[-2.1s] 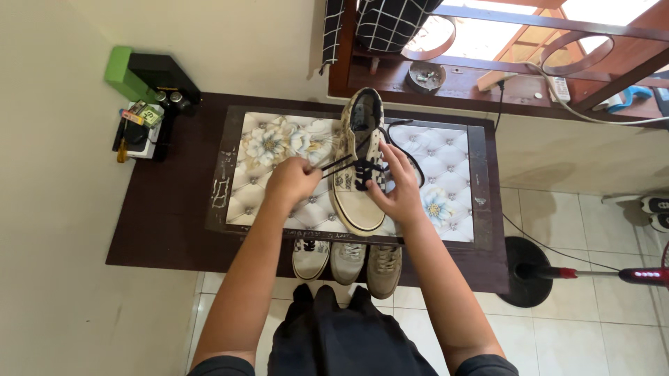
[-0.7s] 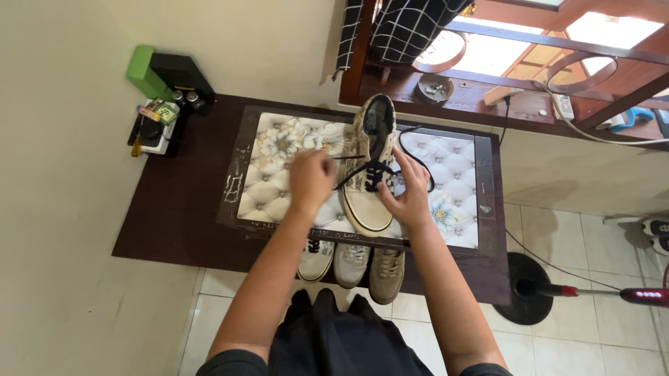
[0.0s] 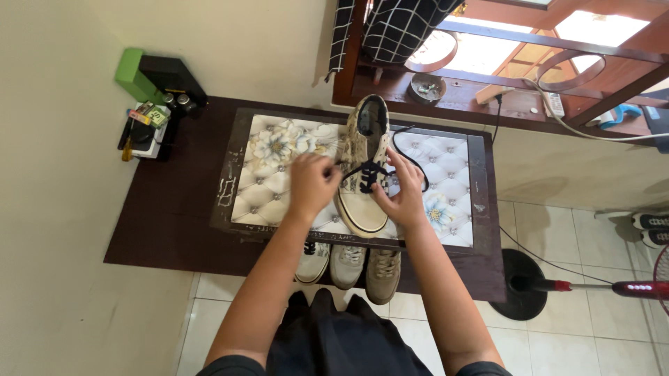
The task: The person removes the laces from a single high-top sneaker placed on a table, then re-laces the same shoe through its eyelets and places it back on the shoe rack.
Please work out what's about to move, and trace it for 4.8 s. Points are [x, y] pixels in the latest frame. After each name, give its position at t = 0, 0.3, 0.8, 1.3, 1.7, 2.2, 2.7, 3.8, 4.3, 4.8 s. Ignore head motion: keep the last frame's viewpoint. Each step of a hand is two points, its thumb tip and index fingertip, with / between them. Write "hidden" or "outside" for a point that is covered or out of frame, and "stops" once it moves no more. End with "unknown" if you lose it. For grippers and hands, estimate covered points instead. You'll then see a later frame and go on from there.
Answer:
left hand: [340, 168]/[335, 174] [357, 182]/[340, 167] [358, 112]/[364, 117] [349, 150]/[347, 137] [360, 176]/[352, 147] [352, 170]/[352, 152] stops
right hand: [375, 186]/[390, 148] [383, 176]/[390, 169] [395, 120]/[394, 116] [389, 160]/[385, 151] [379, 167]/[375, 160] [387, 178]/[373, 162] [385, 189]/[387, 183] [377, 164]/[383, 159] [415, 179]/[422, 177] [397, 171]/[401, 171]

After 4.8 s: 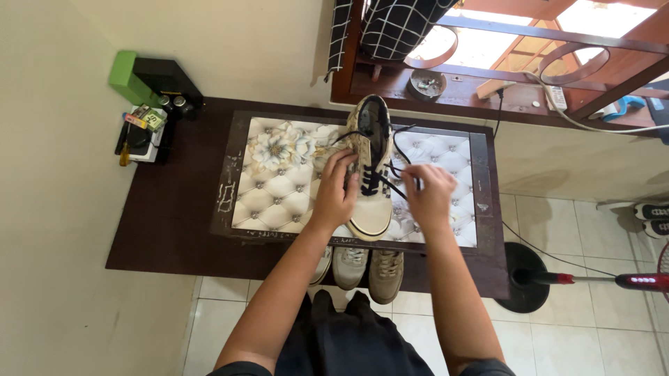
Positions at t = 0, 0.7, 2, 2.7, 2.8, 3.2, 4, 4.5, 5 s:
black shoelace: [380, 179] [379, 177] [375, 179] [372, 180] [372, 180] [367, 178] stops
left hand: [355, 174]/[356, 156] [355, 174]/[356, 156] [366, 168]/[358, 170] [366, 165]/[353, 166] [366, 168]/[357, 169] [344, 169]/[333, 165] [360, 168]/[353, 164] [335, 164]/[326, 153] [317, 175]/[304, 178]
right hand: [401, 172]/[404, 172] [396, 174]/[398, 173] [376, 189]/[379, 156] stops

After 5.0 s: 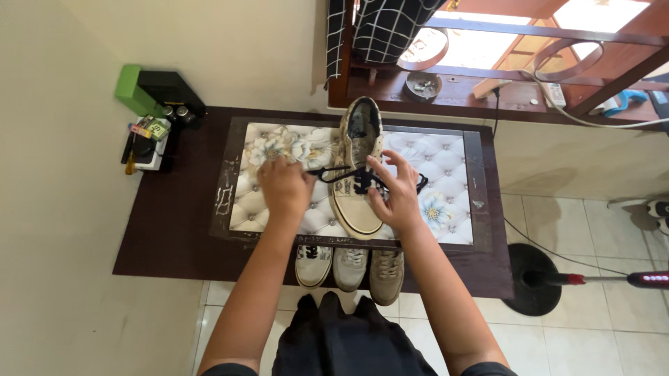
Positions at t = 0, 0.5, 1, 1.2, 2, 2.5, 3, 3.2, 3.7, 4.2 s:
left hand: [311, 178]/[299, 182] [347, 174]/[341, 171] [351, 181]/[344, 179] [346, 158]/[341, 163] [351, 180]/[352, 162] [343, 178]/[347, 160] stops
right hand: [371, 191]/[370, 158] [371, 191]/[371, 158] [378, 181]/[387, 178] [383, 160]/[390, 161] [374, 178]/[367, 172] [377, 189]/[374, 182] [379, 185]/[377, 181] [387, 186]/[388, 184] [393, 181]/[394, 178] [367, 172]/[375, 166]

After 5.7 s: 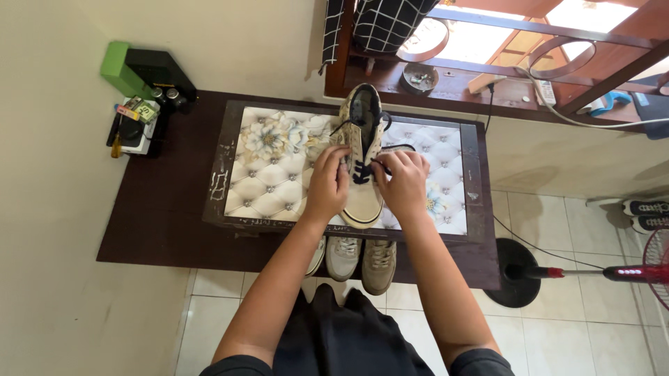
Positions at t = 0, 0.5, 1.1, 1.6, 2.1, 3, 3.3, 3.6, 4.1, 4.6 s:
black shoelace: [364, 171] [371, 172] [384, 175] [368, 176] [367, 174] [364, 175] stops
left hand: [343, 165]/[348, 151] [346, 166]/[350, 150] [349, 167]/[353, 152] [363, 167]/[360, 161] [363, 160]/[346, 168] [358, 164]/[352, 159] [310, 174]/[301, 169] [356, 166]/[347, 163] [317, 161]/[309, 156] [306, 167]/[303, 167]
right hand: [376, 166]/[379, 161] [390, 169]/[397, 158] [422, 171]/[428, 163] [371, 188]/[370, 158] [372, 188]/[368, 157] [372, 187]/[368, 157] stops

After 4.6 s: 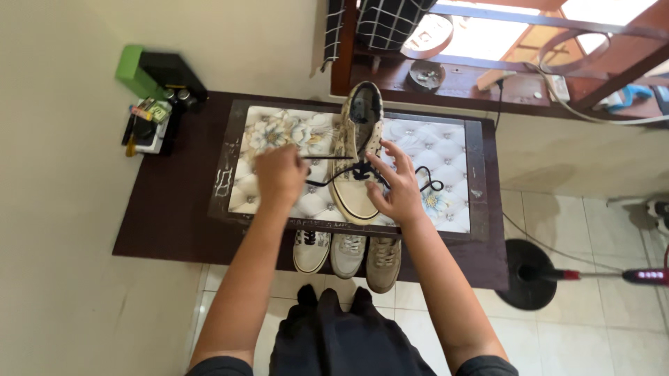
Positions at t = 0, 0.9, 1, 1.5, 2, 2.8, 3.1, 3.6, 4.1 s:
left hand: [306, 161]/[302, 161] [298, 159]/[289, 154] [327, 163]/[312, 152] [346, 126]/[339, 142] [341, 117]/[333, 102] [337, 161]/[342, 139] stops
right hand: [371, 182]/[368, 154] [371, 180]/[370, 154] [371, 175]/[377, 158] [385, 140]/[389, 140] [389, 128]/[392, 115] [368, 174]/[367, 169] [378, 172]/[364, 162] [375, 178]/[376, 175] [377, 170]/[385, 168]

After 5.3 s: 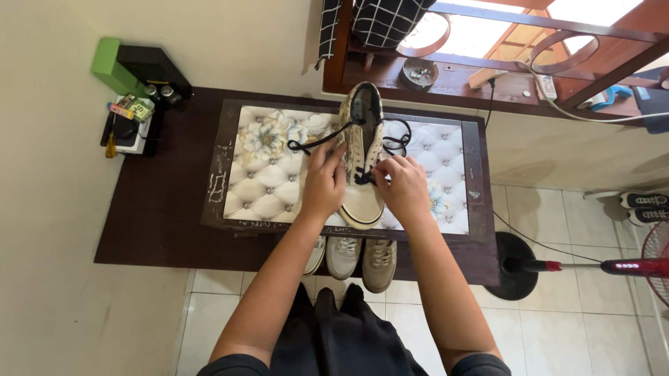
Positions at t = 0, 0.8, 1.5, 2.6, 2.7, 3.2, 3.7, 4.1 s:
black shoelace: [366, 175] [364, 177] [365, 176] [381, 179] [382, 179] [380, 181] [369, 178] [372, 177]
left hand: [342, 163]/[345, 144] [340, 165]/[344, 145] [340, 165]/[345, 146] [340, 163]/[344, 144] [340, 163]/[344, 144] [343, 164]/[345, 146] [355, 173]/[356, 166] [359, 174]/[354, 169]
right hand: [375, 172]/[379, 171] [376, 173]/[381, 172] [378, 173]/[382, 171] [420, 183]/[423, 180] [409, 179]/[415, 169] [402, 170]/[405, 168] [372, 182]/[366, 160] [372, 186]/[366, 162]

